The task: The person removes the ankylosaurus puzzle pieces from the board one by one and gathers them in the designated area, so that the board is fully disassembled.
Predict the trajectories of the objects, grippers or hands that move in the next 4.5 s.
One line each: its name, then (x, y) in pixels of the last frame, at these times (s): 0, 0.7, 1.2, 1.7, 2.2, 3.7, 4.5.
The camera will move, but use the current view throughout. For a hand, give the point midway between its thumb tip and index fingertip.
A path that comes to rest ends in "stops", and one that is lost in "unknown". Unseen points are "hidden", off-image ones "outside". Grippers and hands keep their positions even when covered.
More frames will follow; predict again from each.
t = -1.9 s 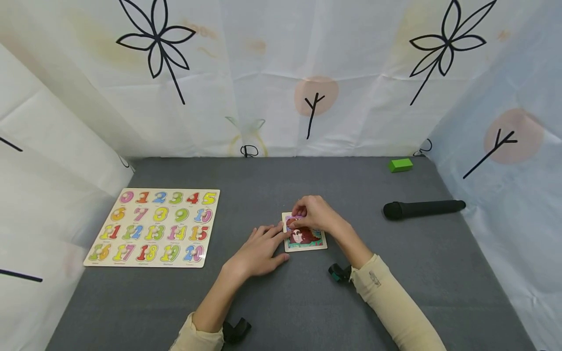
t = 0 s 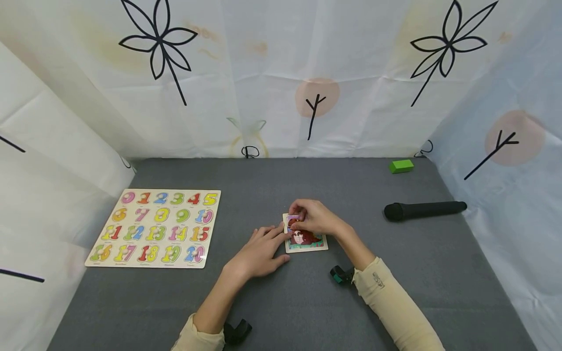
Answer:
pink and red corner puzzle piece: (293, 220) (316, 209) (332, 211) (331, 212) hidden hidden hidden
right hand: (290, 222) (314, 208) (330, 209) (331, 209) (321, 212) (295, 223) (297, 218)

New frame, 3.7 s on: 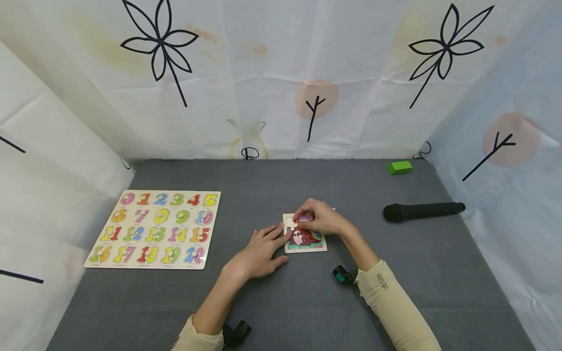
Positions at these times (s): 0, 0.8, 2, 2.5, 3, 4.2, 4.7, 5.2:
purple and red edge puzzle piece: (304, 219) (304, 217) (343, 211) (345, 210) (345, 211) hidden (347, 211) (347, 211)
right hand: (295, 224) (297, 218) (338, 211) (340, 211) (341, 211) (317, 221) (308, 223) (308, 225)

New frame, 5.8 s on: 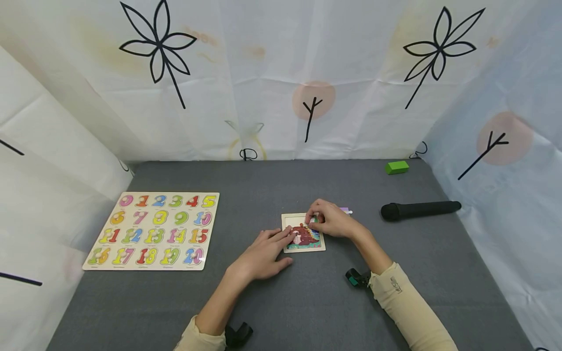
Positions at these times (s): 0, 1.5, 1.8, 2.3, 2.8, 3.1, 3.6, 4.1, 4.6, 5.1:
purple and green corner puzzle piece: (313, 219) (352, 211) (356, 212) stops
right hand: (307, 225) (348, 208) (353, 209) (354, 209) (353, 209) (349, 210) (327, 217) (297, 226) (287, 231) (286, 233)

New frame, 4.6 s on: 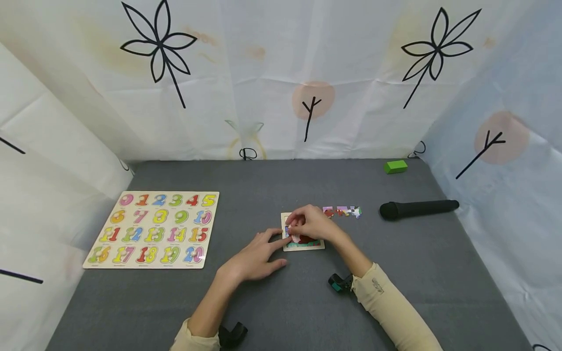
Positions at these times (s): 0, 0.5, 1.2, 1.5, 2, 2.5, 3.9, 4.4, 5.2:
dinosaur face edge puzzle piece: (291, 231) (290, 231) (292, 230) (299, 225) (327, 224) (331, 224) hidden hidden hidden
right hand: (286, 229) (285, 231) (286, 230) (296, 225) (322, 221) (328, 223) (320, 225) (306, 229) (298, 231)

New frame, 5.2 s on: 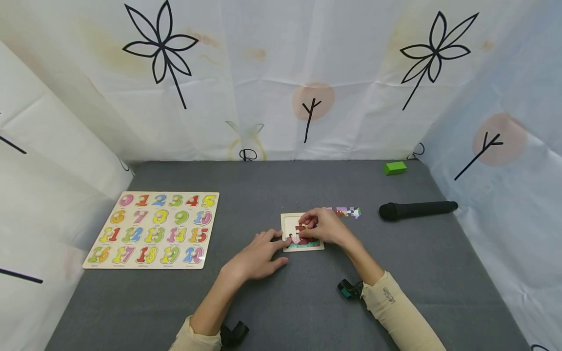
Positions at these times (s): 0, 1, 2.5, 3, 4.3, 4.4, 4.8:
red dinosaur body puzzle piece: (302, 230) (303, 228) (343, 225) (344, 225) hidden hidden hidden
right hand: (298, 231) (300, 229) (342, 221) (344, 221) (317, 229) (313, 230) (307, 233)

